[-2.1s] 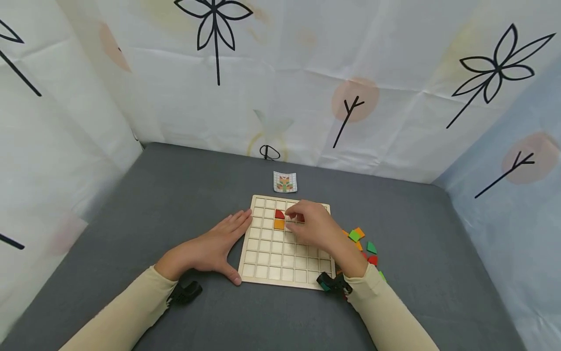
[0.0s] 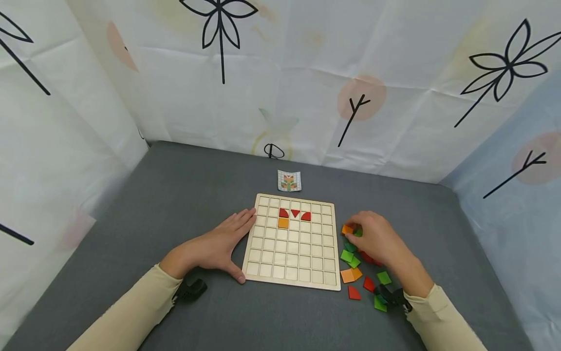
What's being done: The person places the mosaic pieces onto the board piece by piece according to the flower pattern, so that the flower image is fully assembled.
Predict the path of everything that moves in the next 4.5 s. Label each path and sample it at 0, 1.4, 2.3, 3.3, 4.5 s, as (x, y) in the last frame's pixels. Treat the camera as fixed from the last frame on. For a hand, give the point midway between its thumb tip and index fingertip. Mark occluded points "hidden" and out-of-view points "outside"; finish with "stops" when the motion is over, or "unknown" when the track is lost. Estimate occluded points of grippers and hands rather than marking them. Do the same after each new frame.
orange square tile: (348, 230) (308, 219) (298, 223) stops
right hand: (344, 234) (307, 224) (293, 226) (293, 226) (336, 217)

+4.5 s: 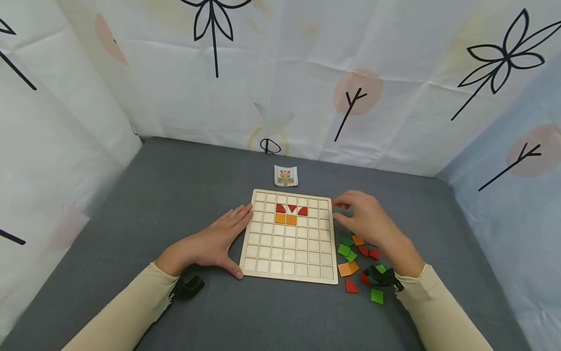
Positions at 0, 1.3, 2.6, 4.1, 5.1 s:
orange square tile: (361, 228) (361, 228) (364, 225) (327, 215) (309, 219)
right hand: (333, 213) (363, 224) (364, 229) (329, 219) (309, 221)

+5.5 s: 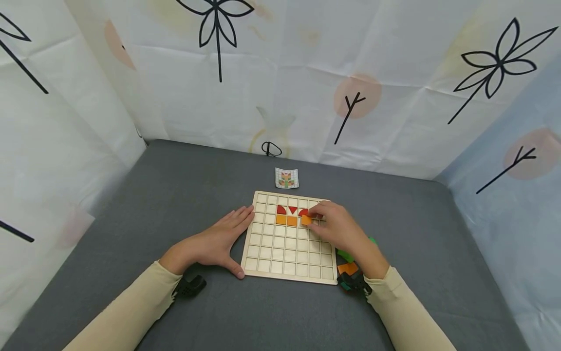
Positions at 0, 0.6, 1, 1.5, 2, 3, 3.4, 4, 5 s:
right hand: (306, 223) (304, 224) (311, 220) (344, 225) (361, 235) (355, 246) stops

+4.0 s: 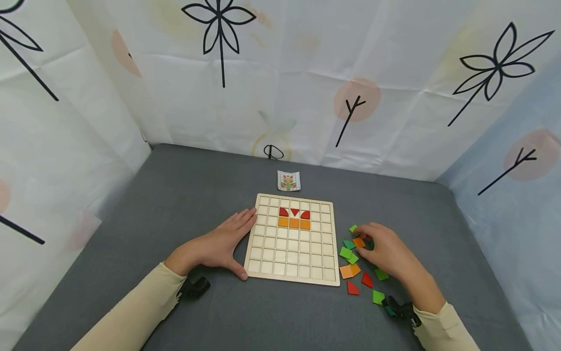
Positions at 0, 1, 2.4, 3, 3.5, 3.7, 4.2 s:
orange square tile: (359, 242) (359, 242) (324, 227) (310, 228) (302, 228) (298, 230) (293, 232)
right hand: (354, 245) (356, 246) (320, 232) (307, 233) (297, 232) (294, 233) (291, 235)

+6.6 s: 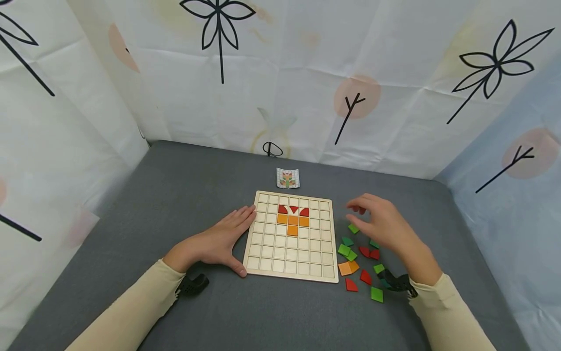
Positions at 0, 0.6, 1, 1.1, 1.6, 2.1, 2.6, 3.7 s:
right hand: (347, 216) (356, 218) (360, 218) (361, 219) (369, 222) (374, 230) (374, 241) (373, 247)

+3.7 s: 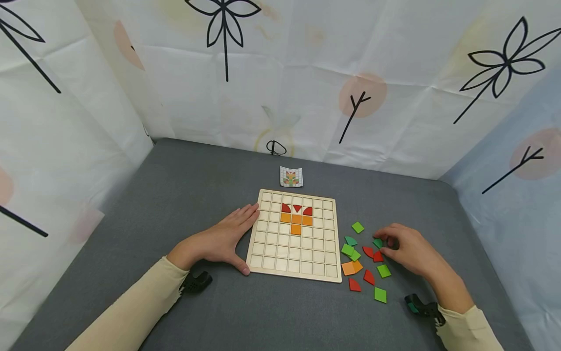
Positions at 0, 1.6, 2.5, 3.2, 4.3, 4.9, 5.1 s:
dark green mosaic tile: (378, 243) (374, 236) (358, 231) (341, 230) (319, 227) (310, 230) (309, 230)
right hand: (377, 247) (371, 240) (355, 235) (337, 233) (314, 232) (306, 233) (305, 234)

